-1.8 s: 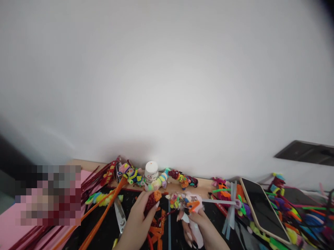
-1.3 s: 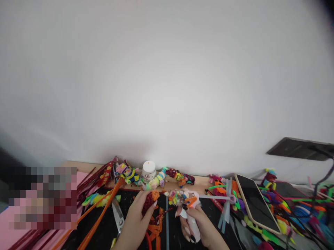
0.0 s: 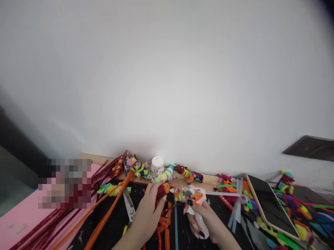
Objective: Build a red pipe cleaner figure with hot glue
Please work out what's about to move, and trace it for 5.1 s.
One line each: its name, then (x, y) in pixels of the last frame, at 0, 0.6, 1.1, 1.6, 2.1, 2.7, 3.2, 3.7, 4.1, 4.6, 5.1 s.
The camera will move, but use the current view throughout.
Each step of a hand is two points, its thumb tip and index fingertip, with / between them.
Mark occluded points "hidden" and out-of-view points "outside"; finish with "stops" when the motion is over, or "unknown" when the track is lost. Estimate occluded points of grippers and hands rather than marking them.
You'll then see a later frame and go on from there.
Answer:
red and orange pipe cleaner figure: (163, 191) (163, 192) (161, 194) (158, 191) (150, 185) (150, 183) (152, 184) (155, 188) (159, 195) (160, 194) (165, 200)
pale pink hot glue gun: (196, 197) (197, 195) (200, 192) (200, 192) (205, 205) (198, 210) stops
small dark red pipe cleaner piece: hidden hidden hidden hidden hidden hidden hidden (172, 204) (176, 193) (176, 194) (175, 200)
left hand: (162, 195)/(164, 181) (161, 196)/(164, 182) (160, 196)/(165, 186) (163, 193)/(162, 186) (157, 186)/(154, 180) (157, 186)/(157, 181) (157, 187)/(156, 177) (157, 191)/(157, 180) (160, 198)/(162, 188) (162, 198)/(162, 186) (166, 205)/(169, 194)
right hand: (190, 201)/(186, 209) (189, 202)/(186, 210) (196, 202)/(187, 208) (199, 210)/(191, 210) (212, 227)/(198, 203) (183, 215)/(173, 212) (178, 201)/(172, 203) (181, 208)/(167, 193) (180, 201)/(173, 192) (179, 200)/(174, 189) (178, 199)/(177, 195)

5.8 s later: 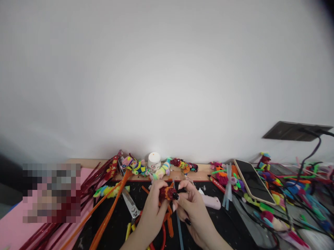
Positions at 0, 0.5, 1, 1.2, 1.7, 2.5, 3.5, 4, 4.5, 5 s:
red and orange pipe cleaner figure: (167, 193) (166, 194) (167, 196) (167, 196) (167, 194) (165, 192) (161, 188) (146, 179) (149, 183) (151, 187)
scissors with red and yellow handles: (134, 211) (134, 211) (134, 211) (134, 211) (134, 211) (134, 211) (134, 211) (139, 219) (149, 227) (189, 188)
small dark red pipe cleaner piece: (173, 194) (171, 195) (171, 197) (170, 197) (170, 196) (168, 196) (165, 191) (149, 180) (151, 183) (153, 187)
left hand: (166, 196)/(169, 189) (165, 196)/(169, 192) (164, 195)/(170, 192) (165, 196)/(171, 190) (166, 194)/(171, 189) (169, 194)/(172, 183) (163, 187)/(164, 177) (144, 176)/(145, 169) unknown
right hand: (175, 191)/(180, 189) (173, 192)/(181, 192) (172, 193)/(178, 196) (172, 194)/(177, 198) (171, 193)/(176, 195) (174, 199)/(175, 201) (178, 200)/(176, 181) outside/(149, 249) outside/(161, 232) (204, 216)/(198, 197)

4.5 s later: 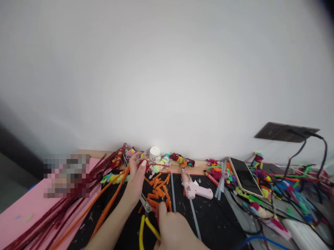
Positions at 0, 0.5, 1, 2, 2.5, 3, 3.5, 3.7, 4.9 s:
red and orange pipe cleaner figure: (149, 170) (151, 174) (153, 177) (151, 177) (151, 177) (151, 176) (152, 176) (152, 177) (157, 188)
scissors with red and yellow handles: (148, 208) (185, 176) (190, 185) (179, 194) (179, 194) (177, 194) (178, 193) stops
small dark red pipe cleaner piece: (151, 171) (153, 174) (154, 177) (154, 175) (154, 176) (155, 176) (155, 176) (155, 176) hidden
right hand: (164, 234)/(159, 213) (196, 199)/(192, 184) (193, 196)/(192, 193) (188, 207)/(186, 201) (188, 207)/(187, 200) (186, 207)/(186, 201) (186, 206)/(186, 198) (186, 206)/(186, 199) (186, 204)/(183, 190)

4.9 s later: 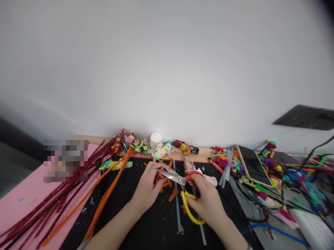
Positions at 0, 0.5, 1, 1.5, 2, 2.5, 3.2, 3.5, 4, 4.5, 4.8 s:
red and orange pipe cleaner figure: (158, 176) (158, 177) (158, 176) (159, 170) (158, 170) (157, 176) (158, 176) (158, 177) (160, 173) (160, 171) (159, 173)
scissors with red and yellow handles: (182, 181) (181, 181) (182, 181) (189, 177) (187, 178) (181, 182) (182, 181) (182, 181) (190, 176) (186, 179) (183, 181)
right hand: (189, 193)/(187, 179) (189, 192)/(187, 179) (189, 192)/(188, 181) (194, 187)/(194, 178) (192, 194)/(190, 182) (188, 194)/(187, 181) (189, 192)/(188, 181) (190, 192)/(188, 181) (193, 187)/(193, 180) (190, 193)/(190, 183) (189, 194)/(188, 185)

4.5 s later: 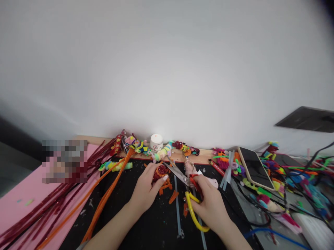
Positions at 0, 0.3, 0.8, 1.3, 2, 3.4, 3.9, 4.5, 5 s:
red and orange pipe cleaner figure: (160, 172) (159, 175) (157, 177) (158, 176) (159, 173) (129, 159) (140, 165) (157, 169) (161, 173)
scissors with red and yellow handles: (186, 181) (183, 183) (181, 184) (181, 183) (191, 180) (173, 194) (153, 194) (140, 187) (140, 187)
small dark red pipe cleaner piece: (163, 169) hidden hidden hidden (163, 171) (132, 159) (140, 165) (155, 167) hidden
left hand: (164, 175)/(165, 169) (162, 176)/(165, 169) (160, 177)/(163, 168) (161, 177)/(164, 170) (159, 176)/(162, 170) (137, 157)/(131, 151) (146, 165)/(143, 156) (164, 175)/(163, 168) (162, 169)/(159, 157)
right hand: (191, 195)/(191, 185) (189, 196)/(188, 187) (187, 197)/(187, 185) (188, 196)/(187, 184) (194, 188)/(194, 184) (182, 207)/(180, 195) (169, 218)/(161, 194) (176, 194)/(167, 188) (204, 186)/(199, 170)

